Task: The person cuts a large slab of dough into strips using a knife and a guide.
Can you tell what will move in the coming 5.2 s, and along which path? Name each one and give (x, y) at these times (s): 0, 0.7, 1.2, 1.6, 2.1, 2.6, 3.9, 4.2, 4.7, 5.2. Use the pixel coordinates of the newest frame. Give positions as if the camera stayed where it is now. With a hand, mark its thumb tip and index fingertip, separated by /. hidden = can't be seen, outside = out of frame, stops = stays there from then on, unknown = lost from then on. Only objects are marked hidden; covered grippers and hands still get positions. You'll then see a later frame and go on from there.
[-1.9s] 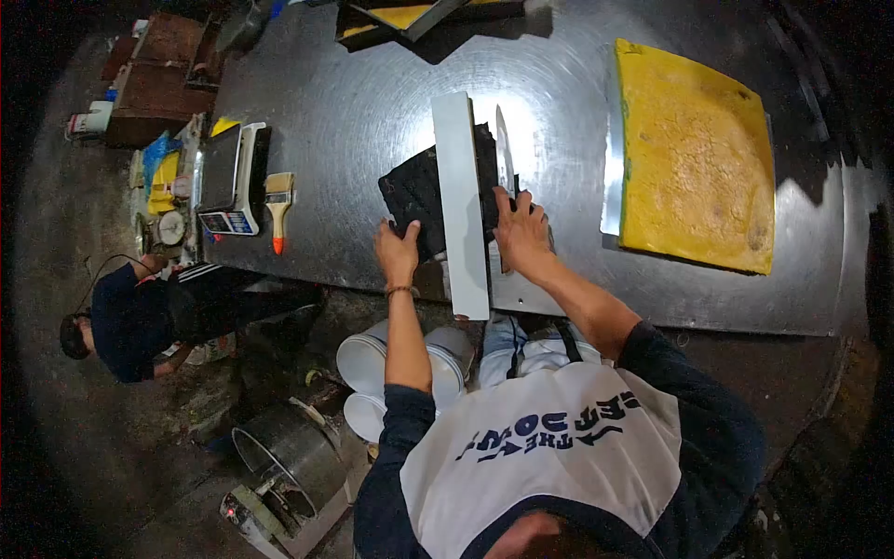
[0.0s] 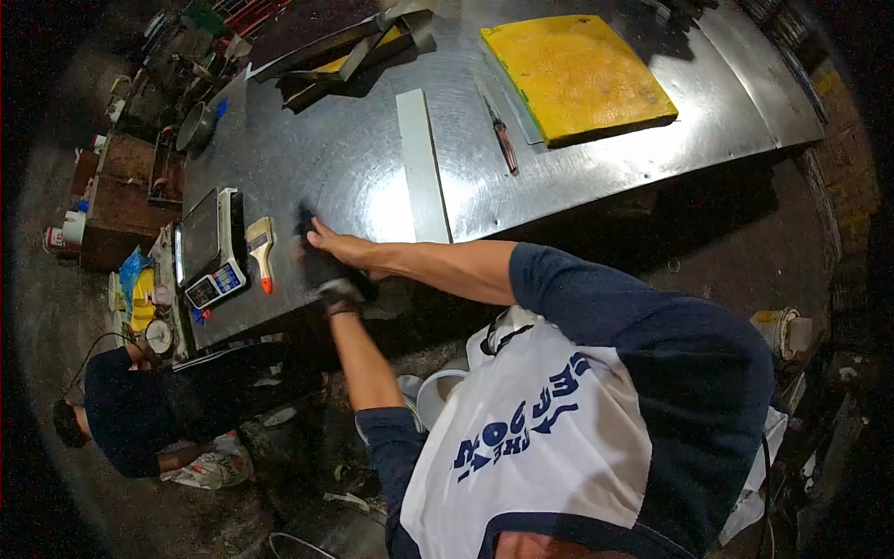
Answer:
black cloth: (330, 266) (322, 226) (344, 202) (338, 202) (347, 212) stops
long white guide bar: (422, 168) (422, 168) (422, 168) (422, 168) (422, 168) (429, 156) (513, 81) (529, 73) stops
long knife with dark handle: (497, 126) (497, 126) (497, 126) (497, 126) (494, 113) (600, 100) (580, 76) (577, 68) (571, 69) (567, 76)
left hand: (324, 252)/(321, 243) (303, 240)/(312, 228) (341, 213)/(342, 206) (335, 198)/(325, 198) (424, 175)/(395, 155) (454, 155)/(427, 129) (509, 76)/(506, 73) (518, 67)/(514, 66) (516, 70)/(513, 71) (515, 74)/(512, 74)
right hand: (313, 248)/(312, 225) (314, 234)/(309, 251) (353, 208)/(345, 217) (428, 210)/(424, 207) (502, 144)/(504, 129) (606, 147)/(605, 140) (571, 134)/(581, 131) (569, 121)/(579, 120) stops

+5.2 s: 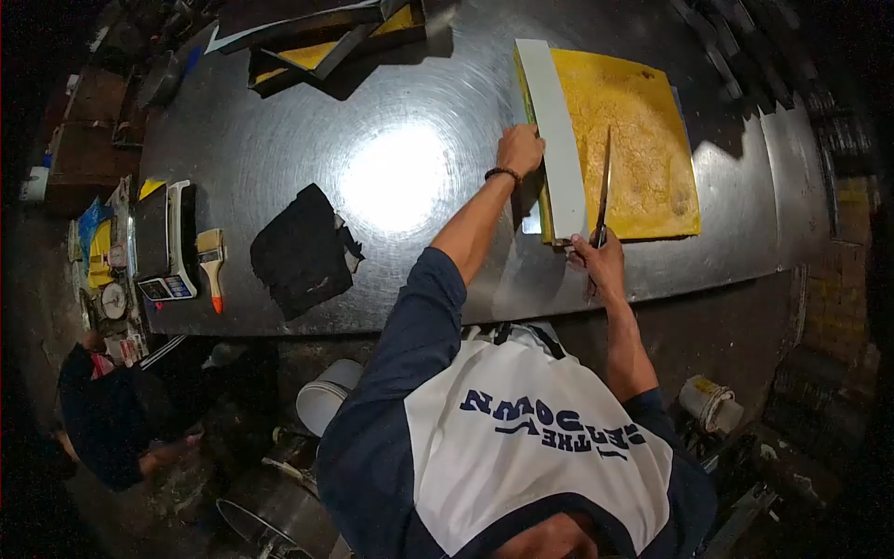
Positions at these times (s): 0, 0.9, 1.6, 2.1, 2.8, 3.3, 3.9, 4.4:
left hand: (540, 141)/(537, 135) (544, 261)/(548, 240) (568, 188)/(535, 150) (582, 170)/(543, 121) (580, 174)/(542, 125) unknown

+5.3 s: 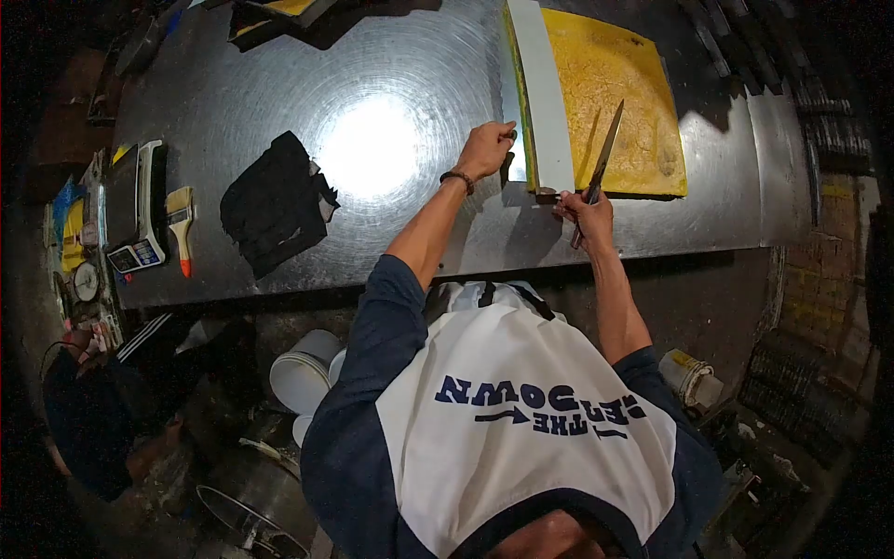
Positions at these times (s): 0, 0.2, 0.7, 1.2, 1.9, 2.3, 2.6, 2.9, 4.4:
long knife with dark handle: (605, 154) (604, 154) (605, 148) (605, 80) (565, 35) (564, 40) (568, 43) (567, 52) (584, 110)
left hand: (510, 139)/(511, 122) (522, 139)/(517, 113) (559, 133)/(543, 70) (555, 132)/(544, 65) (545, 129)/(537, 71) (549, 128)/(536, 76) (551, 128)/(542, 69) (553, 128)/(545, 66) (547, 133)/(539, 65)
right hand: (566, 192)/(580, 196) (565, 192)/(580, 196) (568, 194)/(583, 201) (600, 124)/(611, 107) (559, 63)/(563, 53) (561, 68)/(562, 57) (564, 70)/(564, 63) (567, 71)/(567, 66) (586, 143)/(582, 133)

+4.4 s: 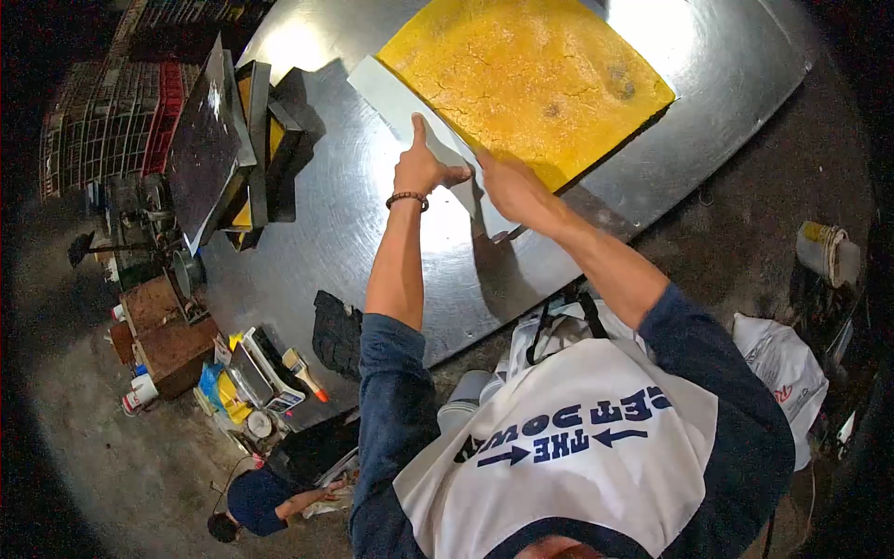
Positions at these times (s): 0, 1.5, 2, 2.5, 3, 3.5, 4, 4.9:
long white guide bar: (434, 144) (448, 158) (448, 154) (443, 152) (431, 145) (454, 117) stops
long knife with dark handle: (462, 140) (538, 226) (560, 250) (591, 277) (497, 149) (541, 120) (539, 122) (536, 127)
left hand: (465, 177)/(411, 119) (472, 175)/(413, 122) (471, 174)/(415, 122) (468, 154)/(412, 116) (458, 134)/(400, 115) (489, 114)/(432, 92) stops
right hand: (489, 172)/(483, 159) (563, 273)/(557, 244) (579, 292)/(572, 265) (608, 322)/(609, 298) (516, 220)/(528, 205) (541, 194)/(552, 189) (541, 194)/(552, 186) (540, 194)/(554, 192)

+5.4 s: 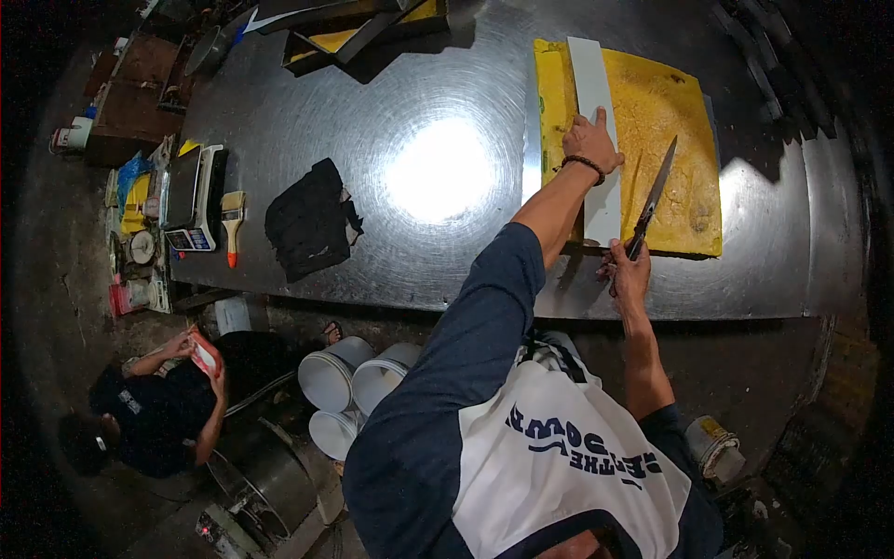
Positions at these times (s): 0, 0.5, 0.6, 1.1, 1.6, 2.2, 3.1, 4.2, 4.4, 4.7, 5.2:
long knife with dark handle: (654, 198) (654, 197) (654, 197) (653, 197) (653, 199) (655, 202) (658, 202) (652, 194) (659, 147) (632, 85) (618, 70)
left hand: (622, 161)/(597, 111) (623, 161)/(597, 110) (623, 161)/(598, 110) (621, 161)/(596, 110) (623, 161)/(597, 109) (616, 164)/(597, 112) (611, 167)/(597, 112) (611, 176)/(600, 109) (610, 177)/(604, 107) (595, 150)/(604, 108) (594, 154)/(597, 117)
right hand: (614, 239)/(623, 246) (615, 239)/(622, 246) (614, 239)/(622, 246) (613, 239)/(622, 244) (614, 238)/(623, 245) (615, 240)/(623, 246) (617, 240)/(625, 245) (625, 241)/(634, 240) (650, 196)/(663, 178) (628, 117)/(636, 100) (611, 102)/(619, 86)

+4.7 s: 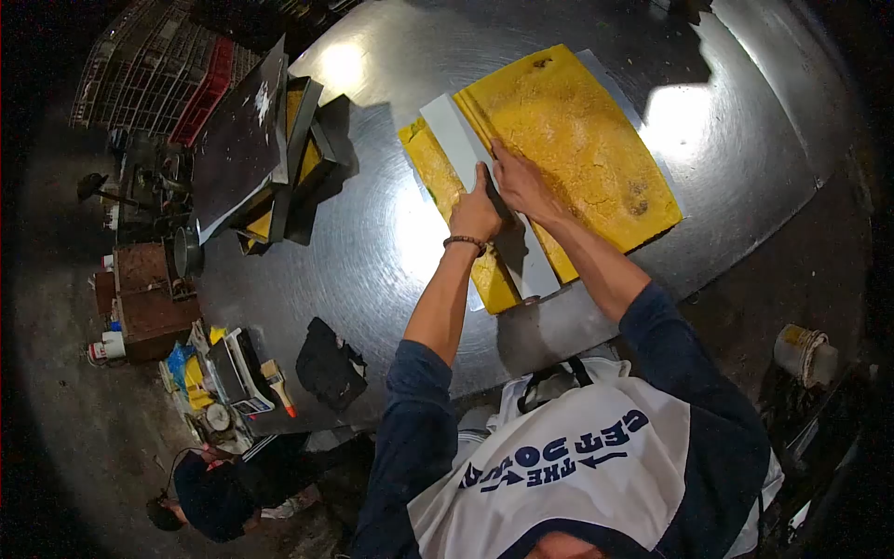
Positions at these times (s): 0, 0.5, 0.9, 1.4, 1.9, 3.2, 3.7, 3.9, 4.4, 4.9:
long knife with dark handle: (482, 129) (468, 116) (472, 122) (470, 122) (484, 143) (530, 218) (556, 263) (557, 265) (578, 313) (588, 339)
left hand: (491, 211)/(478, 163) (493, 215)/(480, 175) (501, 218)/(475, 162) (508, 221)/(477, 163) (500, 210)/(477, 159) (514, 228)/(476, 163) stops
right hand: (496, 164)/(496, 138) (479, 155)/(481, 129) (486, 157)/(487, 135) (486, 161)/(488, 145) (496, 165)/(496, 157) (549, 253)/(542, 227) (569, 303)/(566, 272) (568, 308)/(565, 278) (589, 354)/(590, 326) (600, 391)/(602, 366)

